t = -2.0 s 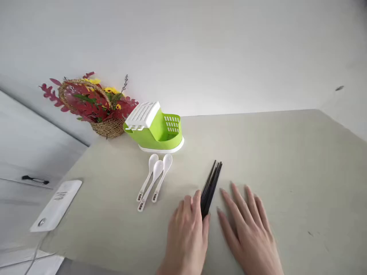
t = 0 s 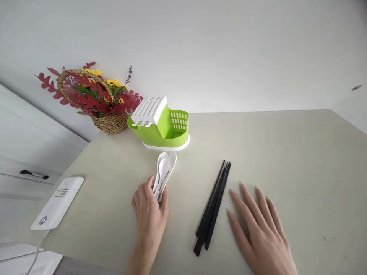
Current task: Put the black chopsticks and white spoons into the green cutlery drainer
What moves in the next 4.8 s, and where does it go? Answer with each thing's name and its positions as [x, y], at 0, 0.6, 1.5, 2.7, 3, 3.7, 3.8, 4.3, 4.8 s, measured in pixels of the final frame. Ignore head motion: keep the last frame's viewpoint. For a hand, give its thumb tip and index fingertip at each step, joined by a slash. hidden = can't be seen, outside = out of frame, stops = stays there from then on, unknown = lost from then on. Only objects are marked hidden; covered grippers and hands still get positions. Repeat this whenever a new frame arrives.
white spoons: [163, 172] [164, 172] [166, 171] [250, 194] [251, 193] [255, 198] [256, 200] [255, 214] [255, 214]
left hand: [164, 189]/[155, 178] [164, 191]/[159, 179] [163, 192]/[164, 182] [240, 217]/[243, 205] [241, 221]/[246, 205] [242, 229]/[247, 211] [242, 229]/[246, 211] [229, 177]/[213, 134] [165, 96]/[146, 70]
right hand: [231, 219]/[234, 190] [232, 219]/[234, 191] [231, 220]/[234, 192] [249, 219]/[263, 191] [249, 219]/[265, 192] [264, 221]/[270, 193] [267, 221]/[274, 194] [274, 222]/[275, 194] [282, 224]/[291, 196]

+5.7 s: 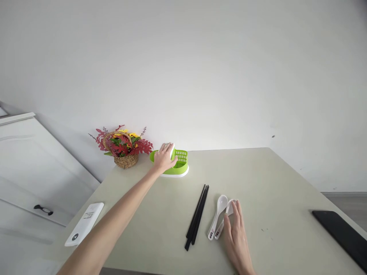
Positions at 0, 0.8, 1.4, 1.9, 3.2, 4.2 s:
green cutlery drainer: [171, 162] [199, 161] [215, 167] stops
left hand: [176, 156]/[174, 144] [212, 154]/[205, 143] [238, 157]/[222, 145] [176, 155]/[175, 151] [191, 217]/[179, 226] [192, 217]/[183, 226]
right hand: [226, 217]/[233, 202] [224, 216]/[231, 201] [224, 215]/[231, 201] [226, 217]/[229, 206] [223, 221]/[238, 238] [227, 220]/[240, 234]

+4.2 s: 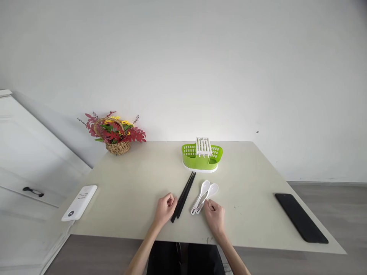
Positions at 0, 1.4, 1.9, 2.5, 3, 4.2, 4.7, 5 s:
pair of black chopsticks: [182, 195] [185, 192] [185, 194] [185, 193] [180, 192] [179, 193] [199, 208] [196, 205]
left hand: [177, 198]/[169, 206] [181, 210]/[180, 210] [180, 211]/[182, 209] [181, 209]/[182, 208] [178, 204]/[178, 203] [163, 209]/[161, 221] [175, 220]/[175, 232] [171, 219]/[172, 230]
right hand: [206, 201]/[215, 210] [202, 203]/[212, 213] [203, 203]/[212, 213] [203, 203]/[213, 213] [203, 203]/[213, 213] [193, 205]/[194, 206] [199, 192]/[197, 209] [200, 192]/[200, 203]

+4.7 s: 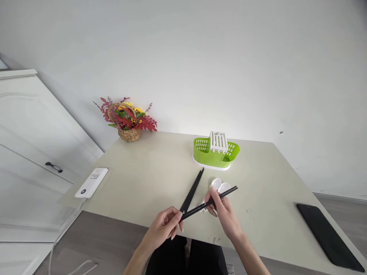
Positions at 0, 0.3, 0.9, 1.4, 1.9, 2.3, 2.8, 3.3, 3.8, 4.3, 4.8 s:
pair of black chopsticks: [208, 204] [204, 201] [217, 156] [207, 131] [204, 137] [198, 138] stops
left hand: [182, 212]/[181, 224] [177, 210]/[177, 221] [167, 177]/[161, 170] [170, 169]/[165, 160] [170, 169]/[166, 161] stops
right hand: [211, 188]/[207, 205] [212, 188]/[210, 198] [234, 149]/[233, 155] [213, 119]/[217, 126] [209, 123]/[212, 125] [206, 147]/[203, 149] [204, 183]/[202, 185] [201, 183]/[200, 186] [202, 184]/[201, 186] [202, 182]/[198, 186] [202, 184]/[202, 187]

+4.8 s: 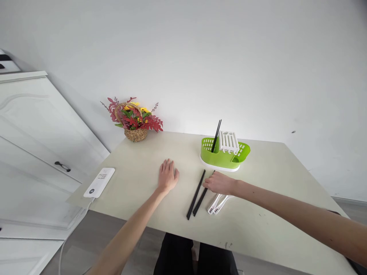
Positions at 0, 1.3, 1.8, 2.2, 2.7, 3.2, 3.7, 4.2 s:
pair of black chopsticks: [202, 196] [227, 167] [224, 153] [221, 141] [216, 132] [213, 139] [213, 139] hidden
right hand: [211, 184]/[211, 188] [238, 160]/[236, 167] unknown

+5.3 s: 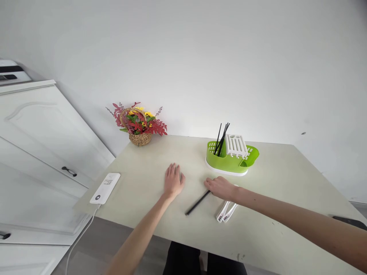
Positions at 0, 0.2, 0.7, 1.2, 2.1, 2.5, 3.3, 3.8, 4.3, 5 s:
pair of black chopsticks: [204, 196] [203, 190] [212, 190] [220, 187] [227, 212] [223, 211] [239, 217] [215, 208] [214, 208] [214, 183]
left hand: [181, 175]/[180, 166] [181, 174]/[181, 166] [180, 170]/[183, 175] [213, 194]/[209, 196] [209, 222]/[210, 235] [203, 220]/[209, 232] [231, 232]/[233, 243] [219, 204]/[220, 206] [221, 207]/[221, 202] [213, 178]/[210, 179]
right hand: [214, 187]/[209, 187] [218, 183]/[212, 184] [236, 183]/[227, 185] [233, 184]/[225, 186] [228, 203]/[221, 202] [232, 189]/[228, 199] [238, 197]/[233, 212] [232, 238]/[224, 241] [240, 224]/[229, 229] [252, 207]/[239, 209]

